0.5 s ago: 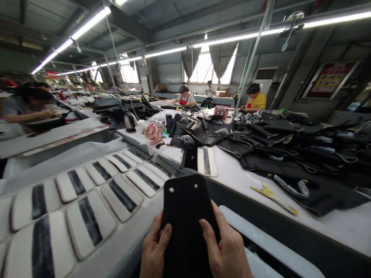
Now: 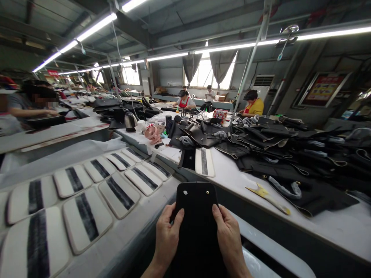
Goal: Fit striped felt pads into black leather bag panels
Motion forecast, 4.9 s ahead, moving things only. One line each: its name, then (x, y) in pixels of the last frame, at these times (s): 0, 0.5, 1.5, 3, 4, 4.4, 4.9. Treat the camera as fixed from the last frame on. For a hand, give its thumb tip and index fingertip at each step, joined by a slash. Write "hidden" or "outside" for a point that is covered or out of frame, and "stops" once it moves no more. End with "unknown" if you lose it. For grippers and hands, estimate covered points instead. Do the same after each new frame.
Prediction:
black leather panel with metal studs: (197, 236) (210, 245) (211, 240) (196, 249) (198, 267) (200, 275) (197, 268)
black leather bag body with striped pad base: (197, 238) (205, 242) (211, 238) (188, 244) (189, 264) (202, 260) (193, 262)
left hand: (183, 209)/(184, 204) (193, 218)/(198, 222) (196, 209)/(199, 212) (208, 207)/(214, 199) (212, 225)/(216, 204) (215, 232)/(217, 208) (200, 196)/(211, 201)
right hand: (214, 206)/(213, 219) (226, 216)/(225, 210) (226, 218)/(223, 214) (207, 214)/(203, 215) (214, 243)/(206, 237) (211, 272)/(200, 259) (208, 224)/(205, 227)

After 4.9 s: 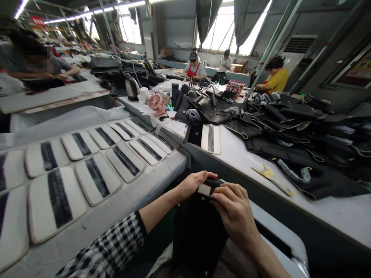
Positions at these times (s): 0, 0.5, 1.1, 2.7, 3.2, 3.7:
black leather panel with metal studs: (200, 236) (203, 228) (209, 218) hidden hidden (198, 211)
black leather bag body with striped pad base: (196, 230) (202, 224) (209, 215) hidden (180, 175) (200, 214)
left hand: (208, 173)/(218, 178) (215, 184)/(218, 177) (211, 181)/(210, 177) unknown
right hand: (214, 200)/(211, 202) (218, 185)/(219, 184) (226, 195)/(224, 203) unknown

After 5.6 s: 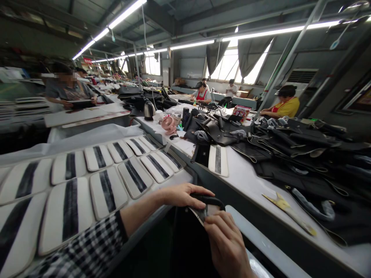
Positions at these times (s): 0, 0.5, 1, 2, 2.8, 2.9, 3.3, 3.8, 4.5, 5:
black leather panel with metal studs: (194, 246) (194, 261) outside outside outside (207, 272) (203, 250) (202, 251) (200, 245) (197, 244)
black leather bag body with striped pad base: (191, 236) (194, 252) (204, 254) (202, 257) (202, 243) (203, 242) (204, 242) (206, 243) (200, 245) (197, 240)
left hand: (208, 208)/(215, 195) (209, 213)/(219, 196) (212, 221)/(224, 206) (213, 234)/(226, 210) (209, 214)/(214, 198) (204, 193)/(208, 195) (171, 193)/(187, 192) (185, 197)/(186, 195) (190, 196)/(186, 194) (179, 205)/(179, 202)
right hand: (212, 225)/(205, 236) (210, 220)/(204, 213) outside (210, 277)/(193, 262) outside/(200, 261) (216, 242)/(212, 229) (213, 237)/(219, 230) (216, 233)/(219, 242) (206, 227)/(215, 225) (212, 221)/(214, 229)

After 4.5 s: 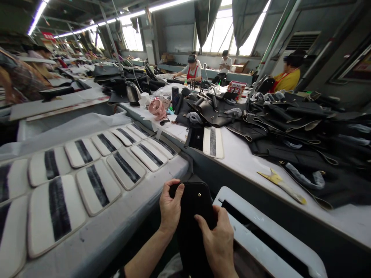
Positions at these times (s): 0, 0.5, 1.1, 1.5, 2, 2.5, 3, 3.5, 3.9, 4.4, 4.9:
black leather panel with metal studs: (195, 232) (192, 230) (189, 221) (188, 223) (187, 233) (190, 224) (191, 220) (198, 221) (196, 225) (185, 231) (183, 229)
black leather bag body with striped pad base: (195, 232) (192, 227) (189, 216) (188, 218) (187, 231) (190, 222) (191, 219) (194, 220) (180, 214) (185, 232) (183, 230)
left hand: (183, 185)/(179, 183) (172, 195)/(172, 191) (175, 192)/(173, 195) (169, 185)/(170, 194) (172, 182)/(174, 190) (177, 198)/(176, 203) (183, 192)/(180, 194) (177, 206)/(174, 203) (183, 207)/(175, 216) (176, 210)/(171, 219) (161, 209)/(160, 217)
right hand: (201, 213)/(210, 210) (207, 207)/(210, 213) (202, 189)/(207, 196) (207, 194)/(208, 202) (209, 182)/(213, 197) (209, 179)/(211, 190) (204, 205)/(209, 212) (217, 198)/(221, 212) (212, 203)/(209, 204) (198, 231)/(201, 230) (203, 221)/(206, 235)

